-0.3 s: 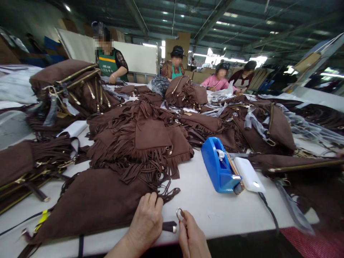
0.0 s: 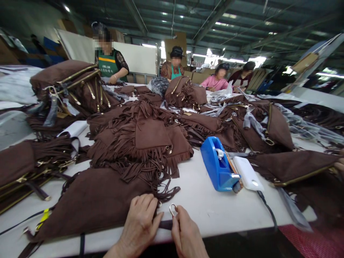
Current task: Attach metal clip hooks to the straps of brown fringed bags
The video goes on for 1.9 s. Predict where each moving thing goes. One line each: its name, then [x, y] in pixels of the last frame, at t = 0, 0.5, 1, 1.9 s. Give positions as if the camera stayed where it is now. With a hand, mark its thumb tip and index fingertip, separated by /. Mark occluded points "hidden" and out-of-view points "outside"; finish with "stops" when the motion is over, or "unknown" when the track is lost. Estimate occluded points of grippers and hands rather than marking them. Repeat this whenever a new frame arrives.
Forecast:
brown fringed bag: [97, 201] [95, 201] [92, 208] [91, 207]
brown strap with metal clip hooks: [174, 213] [172, 205] [170, 204] [163, 192]
left hand: [159, 208]/[159, 202] [145, 220]/[155, 199] [154, 208]/[155, 198] [155, 197]/[157, 200]
right hand: [176, 218]/[173, 207] [175, 208]/[172, 200] [172, 210]/[170, 200] [165, 195]/[162, 194]

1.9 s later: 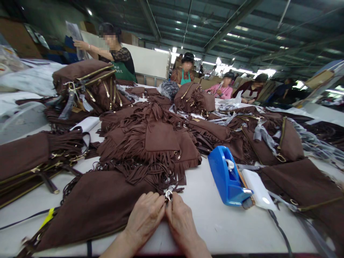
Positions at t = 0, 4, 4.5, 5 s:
brown fringed bag: [97, 206] [3, 156] stops
brown fringed bag: [152, 139] [143, 196] [140, 193] [120, 194]
left hand: [161, 203]/[163, 207] [115, 216]/[130, 207] [135, 207]/[146, 191] [138, 206]/[156, 197]
right hand: [172, 203]/[168, 201] [165, 203]/[155, 197] [145, 223]/[145, 204] [168, 205]/[171, 194]

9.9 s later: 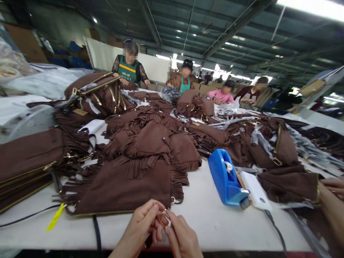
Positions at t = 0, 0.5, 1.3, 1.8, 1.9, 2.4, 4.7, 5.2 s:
brown fringed bag: [126, 188] [126, 188] [126, 188] [123, 194] [122, 192] [124, 191] [136, 192] [134, 196]
brown strap with metal clip hooks: [163, 220] [166, 226] [182, 229] [180, 201] [175, 198] [172, 198] hidden hidden
left hand: [163, 204]/[166, 213] [168, 211]/[162, 227] [168, 210]/[166, 197] [164, 201]/[166, 200] [164, 204]/[165, 205] [166, 198]/[165, 205] [132, 203]/[137, 193] [141, 170]/[143, 170]
right hand: [167, 230]/[162, 212] [168, 237]/[165, 217] [183, 234]/[181, 224] [182, 205]/[178, 201] [178, 201]/[175, 200] [173, 200]/[171, 201] unknown

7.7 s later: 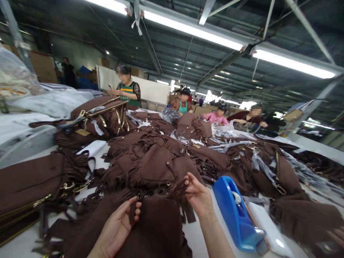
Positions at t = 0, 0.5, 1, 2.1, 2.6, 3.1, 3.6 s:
brown fringed bag: [134, 229] [135, 222] [129, 214] [128, 242] [124, 247] [127, 252] [123, 252]
right hand: [194, 180]/[191, 174] [194, 186]/[193, 185] [160, 205]/[156, 203] [183, 203]/[186, 195] [166, 223]/[161, 207] [188, 197]/[186, 190] [173, 225]/[165, 211]

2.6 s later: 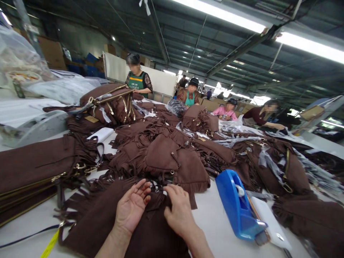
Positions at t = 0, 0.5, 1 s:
left hand: [139, 188]/[144, 181] [140, 188]/[146, 182] [171, 205]/[172, 196]
right hand: [170, 206]/[166, 191] [192, 184]/[190, 179] [176, 208]/[170, 196]

